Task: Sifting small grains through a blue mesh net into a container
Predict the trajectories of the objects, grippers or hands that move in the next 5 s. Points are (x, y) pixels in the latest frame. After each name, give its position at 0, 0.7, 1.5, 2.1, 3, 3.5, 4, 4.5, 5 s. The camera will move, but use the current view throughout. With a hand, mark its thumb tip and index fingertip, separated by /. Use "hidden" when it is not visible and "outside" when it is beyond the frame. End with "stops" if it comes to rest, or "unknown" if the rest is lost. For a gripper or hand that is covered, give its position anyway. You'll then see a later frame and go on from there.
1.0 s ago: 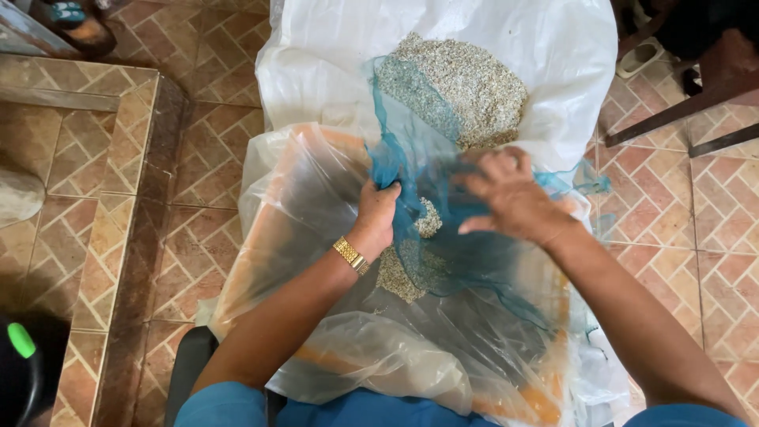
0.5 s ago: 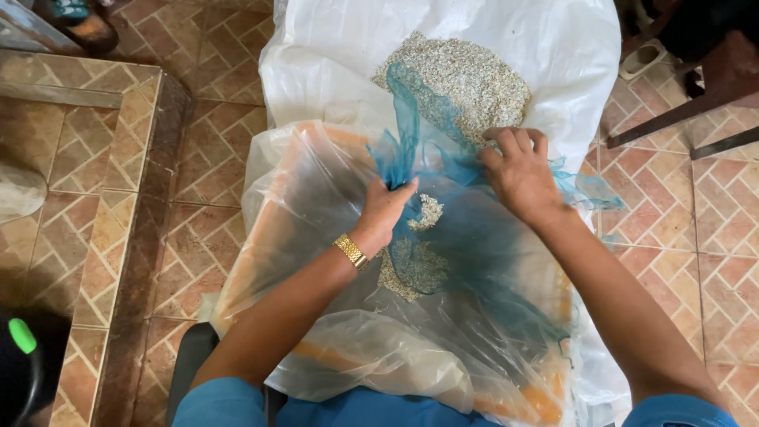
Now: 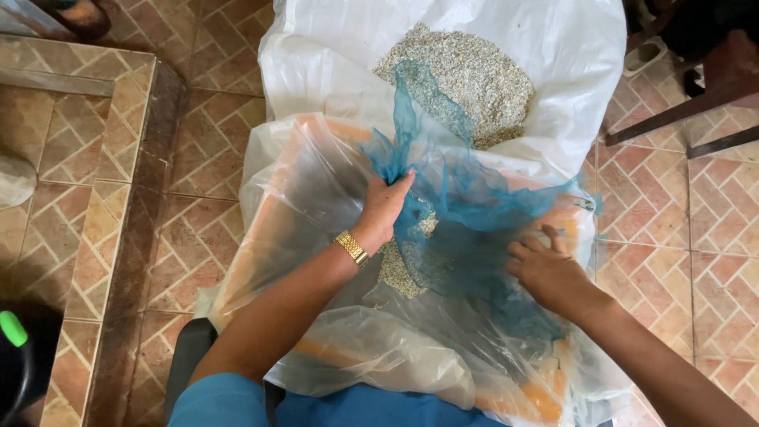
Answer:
handful of pale grains: hidden hidden (465, 109) (513, 98) (439, 238) stops
left hand: (415, 166)/(411, 169) (413, 174)/(408, 185) (410, 175)/(393, 192) (422, 169)/(405, 188) (414, 173)/(396, 186) (416, 176)/(397, 187) (413, 179)/(397, 188) (417, 175)/(398, 185) (425, 176)/(407, 187)
right hand: (525, 282)/(514, 272) (470, 188)/(464, 178) (458, 129)/(462, 119) (510, 75)/(508, 78) (436, 251)/(449, 242) (464, 211)/(465, 209) (454, 207)/(441, 205) (432, 232)/(435, 234) (464, 190)/(456, 180)

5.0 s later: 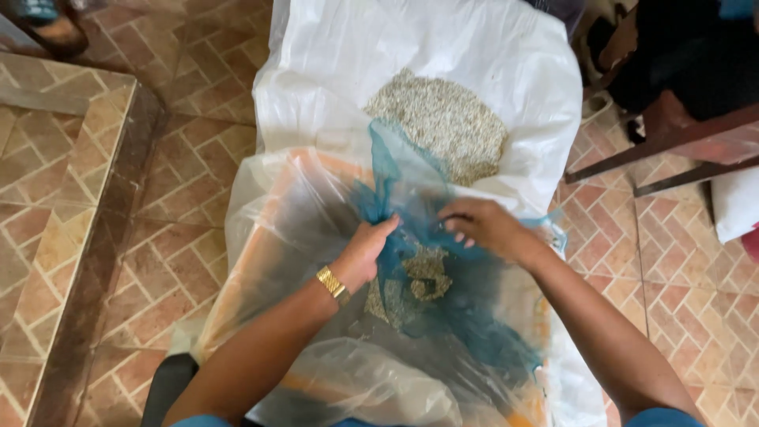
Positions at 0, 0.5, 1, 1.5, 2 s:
handful of pale grains: hidden hidden hidden (471, 125) (502, 174)
right hand: (448, 223)/(440, 213) (480, 126)/(499, 111) (437, 138)/(459, 125) (456, 120)/(466, 120) (503, 152)/(490, 160)

